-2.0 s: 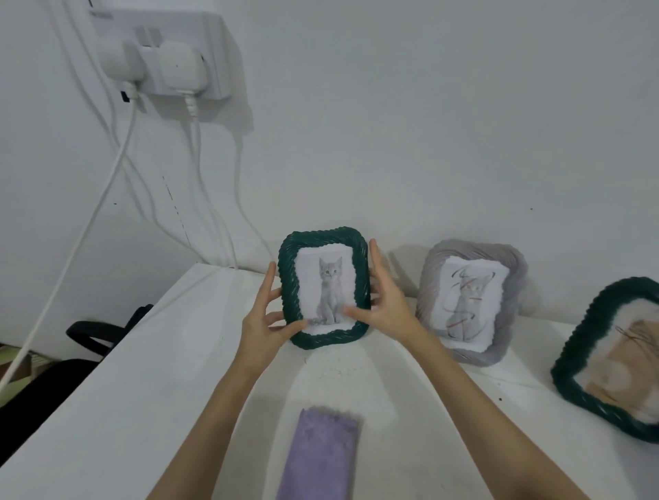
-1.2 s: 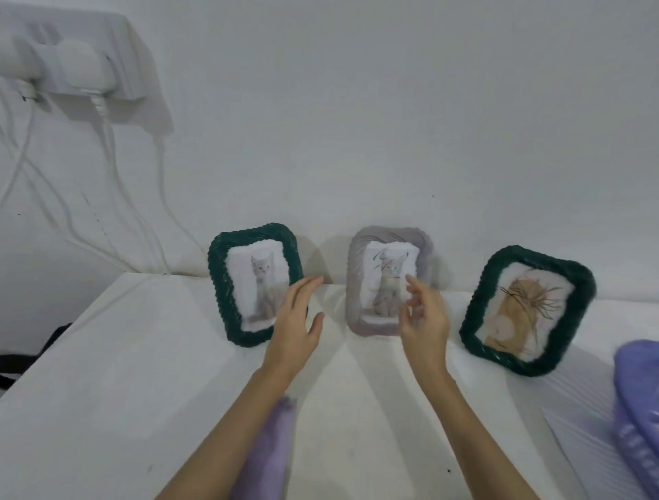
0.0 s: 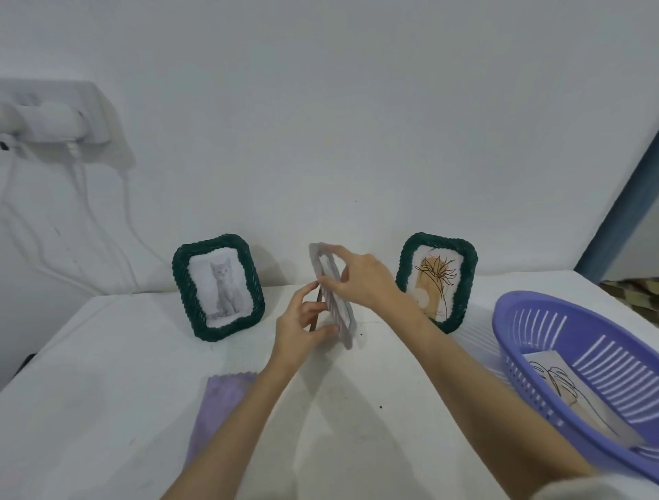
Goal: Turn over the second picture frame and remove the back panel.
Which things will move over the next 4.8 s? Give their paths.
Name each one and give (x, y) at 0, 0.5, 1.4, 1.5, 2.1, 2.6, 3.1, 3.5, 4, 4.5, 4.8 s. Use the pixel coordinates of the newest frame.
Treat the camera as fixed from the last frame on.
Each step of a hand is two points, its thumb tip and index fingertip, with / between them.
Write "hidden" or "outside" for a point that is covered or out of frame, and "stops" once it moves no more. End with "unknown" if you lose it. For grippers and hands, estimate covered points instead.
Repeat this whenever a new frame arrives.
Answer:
grey picture frame: (332, 295) (348, 296) (329, 388) (330, 389) (329, 387) (329, 389) (329, 391) (329, 391) (328, 390) (332, 394) (335, 389)
brown cardboard back panel: hidden (345, 298) (328, 390) (328, 391) (327, 390) (327, 387) (328, 387) (327, 387) (326, 386) (331, 374) (301, 372)
scribbled cat picture: (335, 296) hidden hidden hidden hidden hidden hidden hidden hidden hidden (344, 384)
left hand: (336, 327)/(319, 285) (319, 316)/(291, 276) (323, 388)/(292, 336) (323, 389)/(297, 344) (323, 389)/(300, 341) (329, 423)/(302, 364) (320, 459)/(305, 438) (320, 457)/(314, 452) (334, 428)/(317, 410) (343, 447)/(319, 373) (302, 433)/(286, 369)
right hand: (319, 274)/(323, 240) (351, 275)/(334, 241) (338, 369)/(345, 327) (338, 368)/(341, 334) (336, 369)/(335, 334) (347, 396)/(352, 354) (362, 450)/(362, 417) (358, 446)/(361, 431) (350, 400)/(345, 405) (361, 412)/(348, 405) (370, 386)/(359, 371)

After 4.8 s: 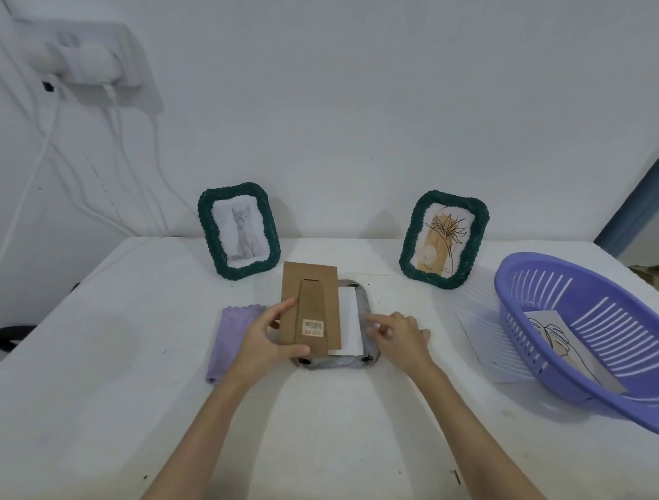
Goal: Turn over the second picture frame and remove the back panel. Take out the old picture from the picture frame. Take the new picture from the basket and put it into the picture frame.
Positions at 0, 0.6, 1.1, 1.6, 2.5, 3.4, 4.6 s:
brown cardboard back panel: (310, 309) (278, 331) (283, 334) (277, 334) stops
scribbled cat picture: (348, 322) (344, 323) (348, 317) (379, 292) (499, 344) (499, 350) (499, 350)
leaf drawing picture: (566, 348) (566, 348) (566, 348) (566, 348) (566, 348) (564, 347) (522, 288)
left hand: (308, 354)/(297, 302) (277, 365)/(267, 324) (311, 331)/(298, 307) (369, 314)/(361, 273) (484, 348)/(473, 313) (537, 334)/(512, 288) (492, 297)/(504, 267)
right hand: (372, 324)/(362, 312) (360, 330)/(374, 324) (377, 320)/(376, 318) (412, 296)/(408, 273) (534, 317)/(551, 290) (571, 366)/(588, 331) (551, 301)/(548, 285)

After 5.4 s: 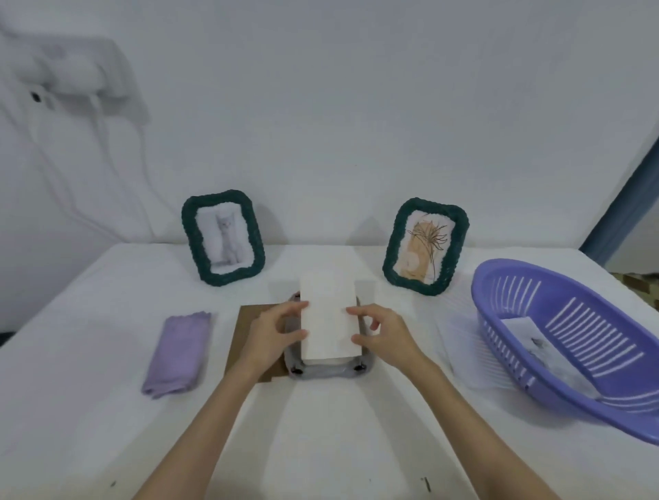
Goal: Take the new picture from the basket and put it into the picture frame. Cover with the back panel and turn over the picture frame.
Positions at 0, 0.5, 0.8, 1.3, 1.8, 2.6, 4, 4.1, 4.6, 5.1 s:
brown cardboard back panel: (255, 338) (255, 338) (255, 338) (255, 338) (255, 338) (253, 330) (326, 327) (327, 327) (325, 330) (326, 333)
leaf drawing picture: (329, 315) (325, 328) (326, 330) (326, 331) (325, 332) (325, 332) hidden hidden hidden hidden
left hand: (307, 333)/(308, 302) (308, 352)/(303, 321) (302, 352)/(304, 331) (305, 356)/(304, 326) (308, 356)/(301, 320) (264, 330)/(238, 320) (308, 332)/(302, 304) (310, 337)/(304, 304) (309, 344)/(301, 308) (307, 342)/(303, 316)
right hand: (353, 335)/(347, 306) (346, 350)/(346, 324) (351, 346)/(348, 326) (344, 354)/(346, 328) (340, 352)/(343, 323) (351, 331)/(358, 305) (350, 349)/(352, 319) (351, 349)/(352, 320) (350, 349)/(349, 322) (349, 348)/(348, 328)

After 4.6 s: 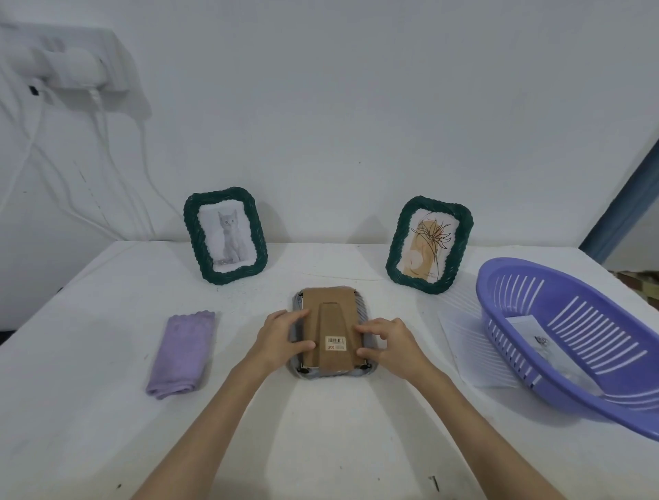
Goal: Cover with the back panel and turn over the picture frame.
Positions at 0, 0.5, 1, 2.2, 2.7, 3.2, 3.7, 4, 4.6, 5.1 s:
grey picture frame: (332, 333) (332, 332) (332, 331) (329, 331) (326, 333) (326, 334) (325, 335) (322, 335) (322, 336) (315, 315)
brown cardboard back panel: (331, 329) (331, 332) (332, 333) (328, 333) (327, 335) (327, 336) (326, 335) (325, 335) (325, 336) (321, 316)
left hand: (315, 343)/(306, 307) (313, 341)/(308, 315) (301, 310)/(298, 295) (309, 300)/(305, 292) (338, 351)/(327, 320) (338, 352)/(328, 321) (329, 335)/(321, 315) (307, 376)/(303, 340) (313, 359)/(296, 323) (292, 303)/(281, 282)
right hand: (356, 348)/(354, 321) (355, 347)/(353, 326) (350, 302)/(353, 287) (343, 305)/(345, 291) (351, 355)/(350, 335) (348, 366)/(351, 346) (344, 355)/(344, 326) (333, 362)/(330, 337) (333, 352)/(347, 316) (363, 299)/(363, 285)

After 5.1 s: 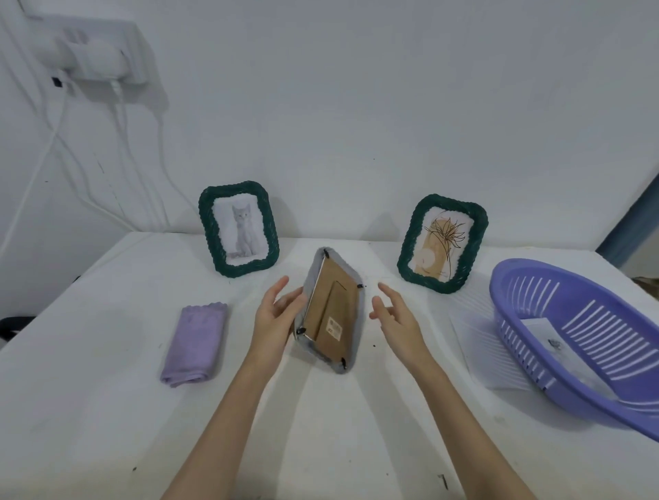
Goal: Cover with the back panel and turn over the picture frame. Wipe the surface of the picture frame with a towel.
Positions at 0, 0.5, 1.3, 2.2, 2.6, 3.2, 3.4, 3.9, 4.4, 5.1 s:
grey picture frame: (329, 309) (358, 315) (332, 337) (325, 344) (325, 344) (319, 336) (318, 334) (320, 333) stops
brown cardboard back panel: (333, 311) (362, 320) hidden hidden hidden hidden hidden hidden hidden hidden
folded purple towel: (195, 344) (195, 344) (195, 344) (239, 336) (312, 324) (334, 341) (341, 321) (312, 350) (345, 322) (334, 337)
left hand: (304, 298)/(293, 276) (332, 302)/(318, 285) (315, 348)/(301, 309) (244, 330)/(240, 308) (274, 308)/(279, 284) (322, 377)/(300, 305) (325, 380)/(298, 304) (324, 381)/(299, 305) stops
right hand: (375, 295)/(375, 281) (366, 281)/(374, 273) (351, 349)/(357, 310) (288, 326)/(287, 300) (324, 314)/(314, 292) (331, 343)/(336, 325) (344, 321)/(346, 306) (324, 366)/(317, 361) (356, 327)/(349, 315) (345, 343)/(336, 339)

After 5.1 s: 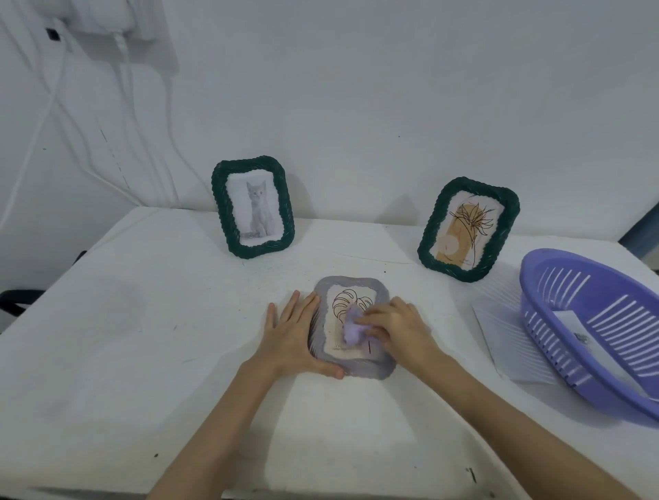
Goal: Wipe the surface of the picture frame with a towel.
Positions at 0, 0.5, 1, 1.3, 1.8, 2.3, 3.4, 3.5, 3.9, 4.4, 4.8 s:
grey picture frame: (352, 327) (353, 326) (352, 326) (352, 327) (354, 331) (354, 331) (370, 287) (370, 282) (371, 266) (374, 211) (362, 193)
leaf drawing picture: (351, 323) (351, 316) (350, 320) (349, 308) (351, 315) (352, 321) (364, 288) (364, 284) (366, 271) (371, 221) (360, 203)
folded purple towel: (357, 326) (340, 350) (335, 319) (354, 348) (345, 309) (251, 321) (242, 325) stops
left hand: (347, 375)/(318, 290) (347, 385)/(317, 292) (346, 379)/(318, 291) (346, 382)/(316, 291) (336, 297)/(301, 264) (260, 326)/(241, 295) (341, 296)/(324, 233) (340, 291)/(322, 228) (346, 274)/(330, 216) (345, 220)/(343, 167) (337, 206)/(334, 158)
right hand: (367, 331)/(358, 327) (356, 377)/(338, 363) (335, 339)/(328, 328) (349, 315)/(351, 318) (355, 291)/(363, 288) (396, 311)/(398, 303) (393, 285)/(435, 232) (392, 280)/(441, 225) (393, 263)/(433, 211) (395, 213)/(406, 172) (380, 193)/(388, 156)

